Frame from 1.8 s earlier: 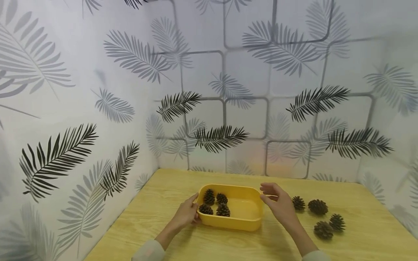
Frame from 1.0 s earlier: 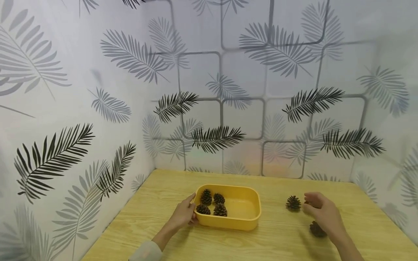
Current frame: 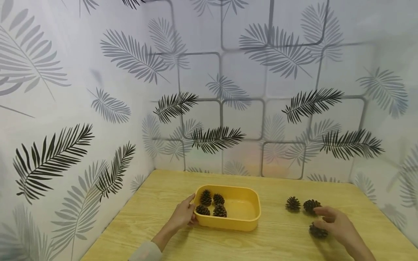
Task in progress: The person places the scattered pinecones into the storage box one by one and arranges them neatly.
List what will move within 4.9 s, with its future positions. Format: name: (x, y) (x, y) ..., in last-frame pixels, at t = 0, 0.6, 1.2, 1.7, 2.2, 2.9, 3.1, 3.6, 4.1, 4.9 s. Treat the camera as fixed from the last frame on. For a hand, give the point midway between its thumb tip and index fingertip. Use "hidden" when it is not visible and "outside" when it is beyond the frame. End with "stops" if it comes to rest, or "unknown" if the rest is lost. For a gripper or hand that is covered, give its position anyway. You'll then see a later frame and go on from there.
brown pinecone: (318, 230) (318, 230) (319, 230) (318, 229) (318, 228) (314, 218) (312, 217) (308, 211) (303, 208) (294, 200)
right hand: (304, 208) (303, 213) (305, 218) (309, 220) (308, 219) (305, 209) (303, 208) (299, 202) (295, 198) (287, 192)

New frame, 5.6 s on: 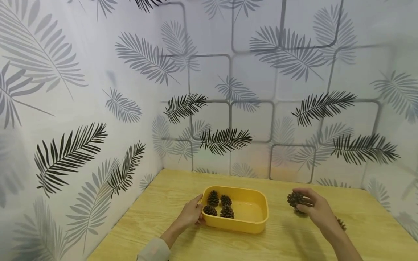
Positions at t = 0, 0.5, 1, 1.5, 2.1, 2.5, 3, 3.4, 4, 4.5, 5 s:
brown pinecone: (296, 200) (286, 196) (277, 192) (270, 191) (264, 191) (260, 191) (256, 191) (252, 192) (247, 192) (244, 193) (242, 192)
right hand: (288, 192) (280, 188) (271, 185) (265, 184) (259, 184) (257, 184) (252, 184) (249, 184) (243, 185) (240, 186) (239, 185)

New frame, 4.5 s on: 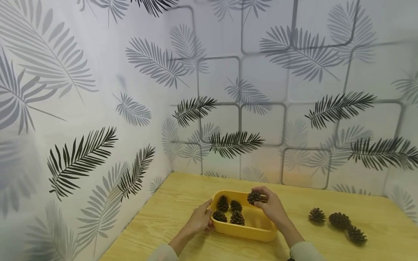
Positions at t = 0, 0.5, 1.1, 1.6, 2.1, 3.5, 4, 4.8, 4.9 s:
brown pinecone: (255, 198) (253, 197) (251, 200) (250, 204) (250, 206) stops
right hand: (251, 191) (250, 190) (248, 193) (247, 198) (247, 199) (249, 197) (250, 193) (253, 186) (255, 186)

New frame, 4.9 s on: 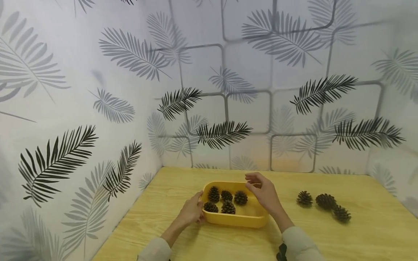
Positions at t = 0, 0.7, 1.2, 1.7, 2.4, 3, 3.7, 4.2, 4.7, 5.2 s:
right hand: (243, 176) (255, 175) (265, 174) (277, 175) (300, 177) (317, 181) (327, 188) (328, 194) (331, 200) (330, 204)

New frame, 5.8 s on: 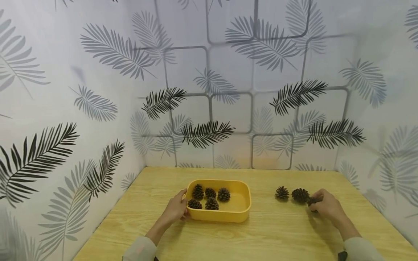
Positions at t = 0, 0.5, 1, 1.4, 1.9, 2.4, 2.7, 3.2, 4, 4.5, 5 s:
brown pinecone: (313, 204) (309, 199) (305, 197) (300, 195) (298, 192) (288, 188) (282, 186) (273, 185) (257, 180) (249, 182) (243, 185)
right hand: (304, 196) (299, 193) (296, 190) (293, 189) (289, 186) (281, 181) (274, 178) (265, 176) (251, 172) (244, 175) (238, 178)

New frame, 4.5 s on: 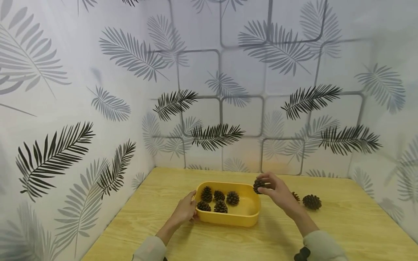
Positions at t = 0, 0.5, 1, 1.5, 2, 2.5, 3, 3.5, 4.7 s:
brown pinecone: (260, 186) (253, 189) (246, 194) (238, 198) (234, 200) (236, 200) (236, 200) (236, 204) (235, 208)
right hand: (255, 178) (248, 181) (241, 186) (234, 191) (230, 193) (232, 194) (231, 194) (231, 198) (233, 197)

